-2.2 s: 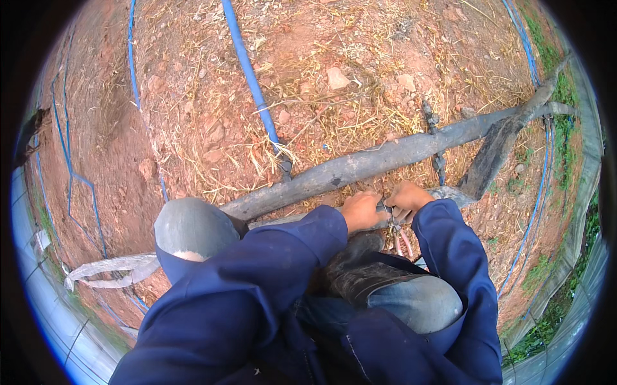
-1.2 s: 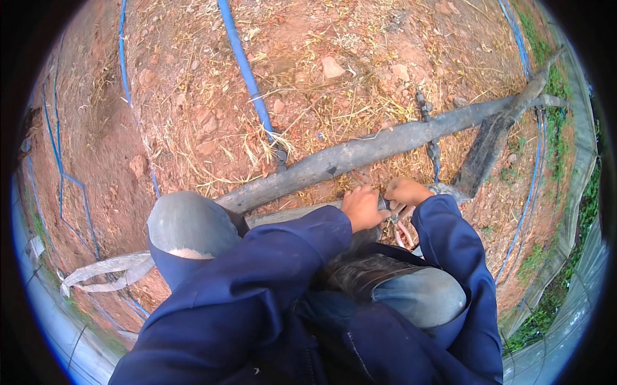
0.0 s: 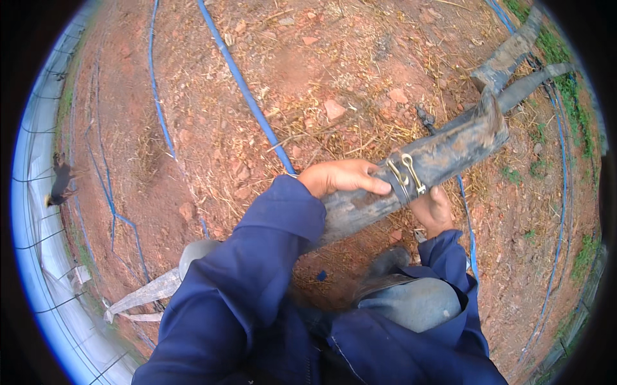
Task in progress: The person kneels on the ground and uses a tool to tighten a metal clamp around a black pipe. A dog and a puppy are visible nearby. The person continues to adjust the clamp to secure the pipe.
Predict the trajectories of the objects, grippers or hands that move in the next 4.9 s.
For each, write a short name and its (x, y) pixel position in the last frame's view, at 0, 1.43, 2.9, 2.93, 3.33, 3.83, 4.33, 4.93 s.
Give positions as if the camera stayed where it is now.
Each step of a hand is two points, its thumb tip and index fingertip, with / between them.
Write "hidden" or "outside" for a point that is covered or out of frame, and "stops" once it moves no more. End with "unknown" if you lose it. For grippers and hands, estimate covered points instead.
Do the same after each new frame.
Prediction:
muddy black lay-flat hose: (415, 169) (362, 131) (375, 137) (374, 138) (380, 133) (374, 140) (371, 149) (361, 143)
wire hose clamp with loop screw: (413, 173) (359, 131) (371, 138) (371, 138) (371, 137) (371, 144) (366, 155) (360, 144)
wire hose clamp with brass screw: (398, 178) (351, 136) (365, 139) (365, 140) (364, 142) (362, 150) (359, 160) (354, 150)
left hand: (388, 192)/(389, 186) (357, 149)/(345, 133) (361, 140)/(354, 136) (362, 140)/(354, 135) (368, 163)/(353, 130) (354, 145)/(362, 154) (357, 167)/(348, 153) (356, 164)/(350, 145)
right hand: (432, 187)/(415, 161) (368, 140)/(356, 119) (374, 144)/(371, 127) (375, 144)/(371, 126) (394, 140)/(398, 133) (383, 159)/(389, 138) (373, 149)/(379, 153) (367, 154)/(371, 139)

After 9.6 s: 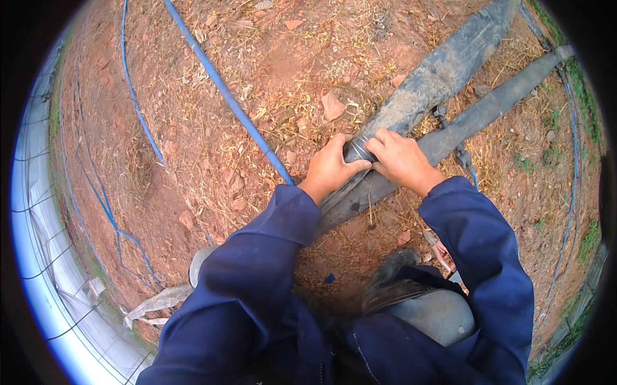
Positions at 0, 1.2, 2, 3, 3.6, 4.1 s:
muddy black lay-flat hose: (362, 145) (362, 145) (364, 147) (373, 137) (366, 136) (367, 135)

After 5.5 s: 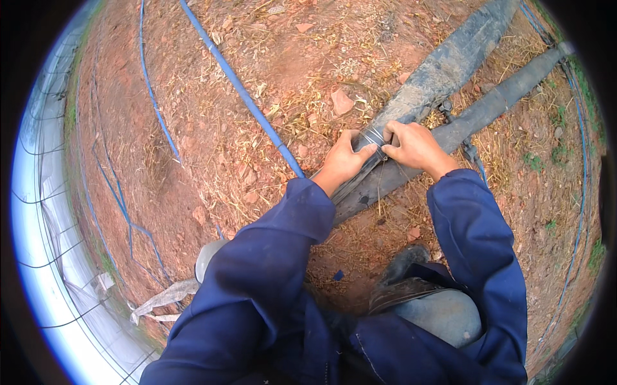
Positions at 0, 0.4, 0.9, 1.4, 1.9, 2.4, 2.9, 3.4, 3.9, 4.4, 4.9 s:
muddy black lay-flat hose: (378, 131) (378, 128) (409, 148) (413, 149) (412, 155) (414, 154) (414, 154) (420, 158) (424, 168) (425, 175) (419, 182)
wire hose clamp with loop screw: (375, 137) (375, 133) (401, 153) (406, 151) (401, 151) (404, 155) (406, 158) (417, 165) (420, 175) (421, 183) (418, 189)
wire hose clamp with brass screw: (369, 141) (370, 138) (394, 159) (396, 157) (394, 158) (394, 159) (396, 162) (404, 166) (414, 183) (413, 187) (410, 191)
left hand: (374, 147)/(353, 133) (376, 147)/(356, 133) (391, 174)/(374, 159) (398, 184)/(379, 146) (399, 183)/(377, 143) (400, 186)/(381, 157) (397, 186)/(383, 161) (399, 186)/(381, 163) (407, 204)/(388, 175) (407, 207)/(392, 174) (407, 208)/(392, 170)
right hand: (386, 148)/(391, 138) (384, 148)/(391, 139) (417, 157)/(418, 161) (422, 154)/(413, 153) (411, 178)/(423, 172) (410, 182)/(419, 168) (410, 181)/(420, 169) (415, 187)/(424, 176) (427, 180)/(437, 180) (425, 196)/(421, 208) (429, 225)/(430, 227)

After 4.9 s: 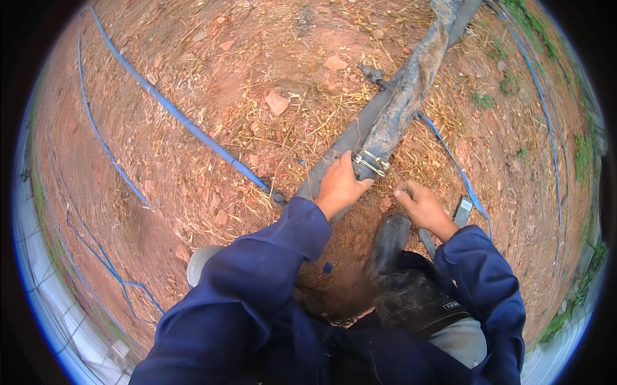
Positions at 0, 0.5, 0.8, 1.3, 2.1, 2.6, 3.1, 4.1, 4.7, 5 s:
muddy black lay-flat hose: (374, 154) (365, 143) (371, 146) (373, 141) (373, 139) (374, 138) (374, 139) (384, 134) stops
wire hose clamp with loop screw: (375, 161) (362, 150) (370, 154) (372, 148) (366, 147) (371, 146) (373, 146) (381, 141) stops
wire hose clamp with brass screw: (367, 166) (356, 155) (363, 160) (365, 155) (362, 154) (367, 151) (366, 152) (380, 147) (379, 147) (372, 150)
left hand: (370, 182)/(345, 151) (362, 174)/(337, 143) (365, 177)/(342, 144) (368, 175)/(347, 141) (371, 174)/(351, 141) (370, 173)/(350, 140) (371, 173)/(351, 141) (377, 167)/(359, 140) stops
right hand: (395, 191)/(398, 193) (366, 165)/(373, 160) (377, 174)/(383, 172) (379, 160)/(382, 172) (380, 155)/(392, 153) (378, 155)/(386, 165) (378, 158)/(385, 166) (393, 146)/(394, 163) (392, 147)/(392, 158) (384, 162)/(397, 161)

